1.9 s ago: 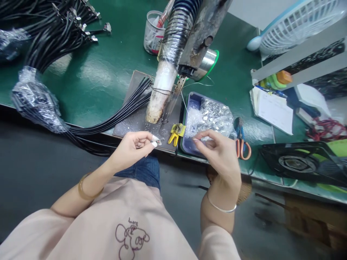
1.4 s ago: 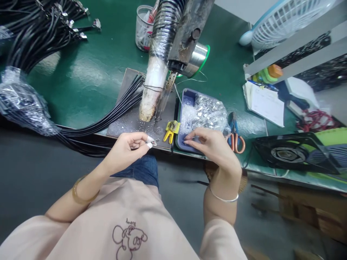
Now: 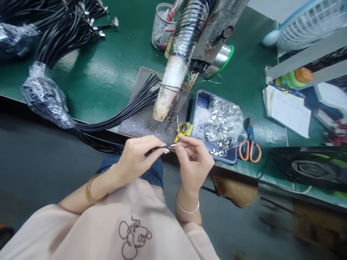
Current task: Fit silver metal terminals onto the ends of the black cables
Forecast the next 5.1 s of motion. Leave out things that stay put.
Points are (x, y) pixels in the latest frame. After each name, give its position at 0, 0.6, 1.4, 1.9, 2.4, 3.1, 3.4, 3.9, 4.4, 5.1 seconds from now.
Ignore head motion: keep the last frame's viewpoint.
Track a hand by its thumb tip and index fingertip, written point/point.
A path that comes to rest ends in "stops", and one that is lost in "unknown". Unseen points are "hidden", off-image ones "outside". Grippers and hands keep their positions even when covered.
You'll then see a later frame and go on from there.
black cable: (155, 149) (150, 140) (151, 133) (150, 134) (154, 159) hidden hidden hidden hidden hidden
black cable: hidden hidden hidden hidden hidden (142, 102) (123, 93) (151, 179) (148, 139) (150, 146)
strand of solder wire: (178, 124) (178, 129) (177, 123) (177, 122) (176, 123) (175, 125) (212, 110) (201, 104) (201, 131) (174, 125)
silver metal terminal: (172, 147) (166, 138) (167, 132) (167, 132) (165, 161) hidden hidden hidden hidden hidden
left hand: (164, 147)/(163, 153) (162, 140)/(161, 144) (163, 133)/(163, 138) (163, 134)/(163, 137) (157, 161)/(156, 167) (137, 109)/(140, 114) (126, 110)/(121, 108) (156, 189)/(161, 189) (164, 142)/(159, 141) (164, 146)/(163, 149)
right hand: (175, 141)/(173, 141) (181, 144)/(183, 143) (169, 137)/(168, 141) (169, 139)/(168, 142) unknown

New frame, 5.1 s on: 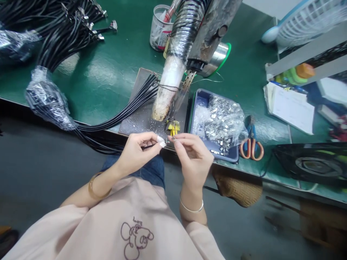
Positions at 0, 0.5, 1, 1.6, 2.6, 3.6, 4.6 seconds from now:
black cable: (150, 146) (150, 147) (150, 151) (148, 143) (155, 149) (148, 139) (151, 133)
silver metal terminal: (169, 138) (165, 142) (167, 144) (165, 140) (167, 145) (164, 136) (167, 131)
left hand: (164, 145)/(163, 149) (161, 143)/(162, 149) (162, 147)/(163, 153) (163, 143)/(160, 145) (163, 145)/(165, 151) (162, 138)/(162, 143) (163, 133)/(165, 135)
right hand: (174, 142)/(173, 144) (169, 145)/(163, 144) (167, 145)/(166, 148) (170, 145)/(170, 145) (168, 144)/(167, 148) (167, 141)/(168, 142) (167, 136)/(165, 139)

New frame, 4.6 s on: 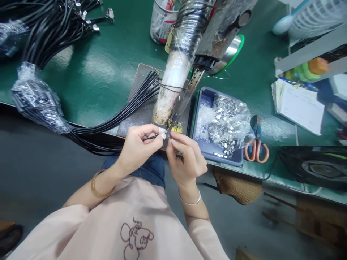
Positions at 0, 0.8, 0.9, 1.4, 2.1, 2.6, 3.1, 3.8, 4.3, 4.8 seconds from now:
black cable: (151, 137) (151, 137) (151, 137) (151, 137) (151, 143) (147, 145) (148, 143) (149, 138) (150, 140) (155, 151)
strand of solder wire: (176, 124) (176, 123) (176, 123) (177, 124) (177, 127) (181, 134) (180, 126) (180, 124) (179, 126) (185, 127)
silver metal terminal: (168, 135) (167, 135) (167, 135) (167, 135) (168, 140) (166, 141) (166, 139) (167, 135) (168, 139) (171, 145)
left hand: (164, 137)/(166, 139) (165, 138)/(167, 140) (165, 137)/(166, 141) (165, 140)/(166, 141) (165, 144)/(165, 147) (165, 144)/(162, 149) (164, 143)/(163, 144) (165, 136)/(163, 140) (165, 139)/(163, 142) (161, 147)/(164, 154)
right hand: (169, 140)/(166, 144) (169, 139)/(166, 143) (169, 139)/(167, 143) (170, 140)/(166, 143) (172, 140)/(172, 144) (181, 145)/(180, 145) (169, 144)/(167, 149) (169, 140)/(166, 143) (168, 144)/(166, 148) (173, 148)/(172, 151)

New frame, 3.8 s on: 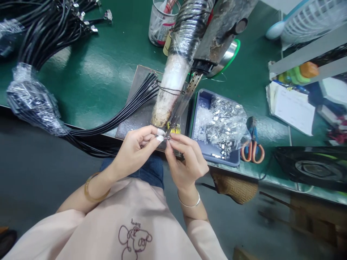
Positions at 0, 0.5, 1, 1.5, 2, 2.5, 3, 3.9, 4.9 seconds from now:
black cable: (149, 140) (149, 142) (154, 153) (145, 170) (148, 155) (150, 153) (150, 153) (153, 153) (146, 149)
strand of solder wire: (179, 126) (178, 128) (184, 129) (203, 100) (199, 102) (197, 98) (199, 115) (181, 133) (185, 139)
silver metal terminal: (166, 137) (167, 140) (170, 147) (160, 179) (169, 152) (171, 149) (170, 147) (169, 149) (165, 146)
left hand: (164, 138)/(163, 142) (164, 141)/(163, 144) (160, 149)/(164, 156) (161, 183)/(152, 175) (163, 155)/(159, 157) (167, 154)/(160, 156) (165, 152)/(161, 155) (161, 151)/(158, 160) (162, 150)/(163, 154)
right hand: (168, 142)/(166, 145) (168, 146)/(165, 150) (172, 149)/(171, 153) (205, 146)/(206, 152) (209, 144)/(209, 149) (198, 143)/(200, 148) (206, 144)/(207, 148) (174, 147)/(167, 154) (203, 155)/(204, 149)

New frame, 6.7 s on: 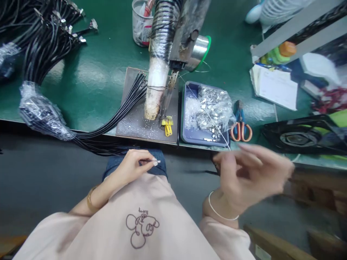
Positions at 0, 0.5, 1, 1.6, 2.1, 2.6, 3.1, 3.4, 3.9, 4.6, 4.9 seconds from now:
black cable: hidden (128, 99) (108, 97) (143, 138) (146, 141) (146, 143) (143, 138) (144, 137) (145, 133) stops
strand of solder wire: (209, 118) (194, 98) (195, 94) (180, 129) (173, 118) (171, 113) (171, 119) (169, 114) (172, 112) (171, 110) (171, 109)
silver metal terminal: hidden hidden hidden (177, 145) (164, 133) (160, 136) (160, 137) (160, 133) (160, 132) (159, 129) (159, 130)
left hand: (155, 162)/(157, 166) (128, 113)/(133, 109) (117, 113)/(113, 112) (159, 139)/(153, 137) (162, 141)/(157, 141) (163, 140)/(155, 145) (163, 140)/(156, 140) (163, 137)/(156, 139) (160, 135)/(156, 135) (161, 132)/(157, 132) (157, 134)/(156, 135)
right hand: (216, 152)/(217, 147) (204, 130)/(207, 133) (207, 134)/(209, 135) (184, 141)/(187, 147) (169, 134)/(168, 137) (161, 138)/(158, 141) (166, 141)/(164, 143) (164, 138)/(163, 142) (162, 138)/(158, 142) (161, 134)/(158, 138) (162, 134)/(159, 139)

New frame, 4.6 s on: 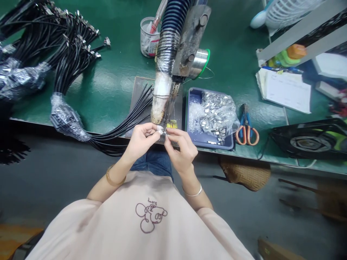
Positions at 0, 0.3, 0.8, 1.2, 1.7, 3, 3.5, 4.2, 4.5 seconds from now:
black cable: (151, 133) (151, 134) (151, 134) (154, 138) (151, 137) (153, 136) (154, 144) (147, 149) (152, 147)
strand of solder wire: (175, 114) (175, 113) (175, 113) (175, 120) (172, 120) hidden (180, 117) (193, 102) (191, 99)
silver metal terminal: (164, 131) (164, 132) (164, 132) (167, 134) (165, 134) (165, 134) (164, 141) (161, 151) (166, 149)
left hand: (166, 134)/(162, 134) (162, 136)/(162, 137) (162, 135)/(162, 136) (162, 139)/(163, 139) (163, 137)/(163, 139) (164, 137)/(163, 139) (162, 141)/(163, 145) (161, 152)/(156, 152) (167, 152)/(162, 151)
right hand: (166, 136)/(163, 139) (167, 136)/(164, 140) (166, 137)/(165, 142) (170, 134)/(170, 138) (166, 138)/(164, 140) (167, 138)/(164, 140) (175, 141)/(172, 137) (196, 134)/(195, 138) (195, 133)/(197, 136)

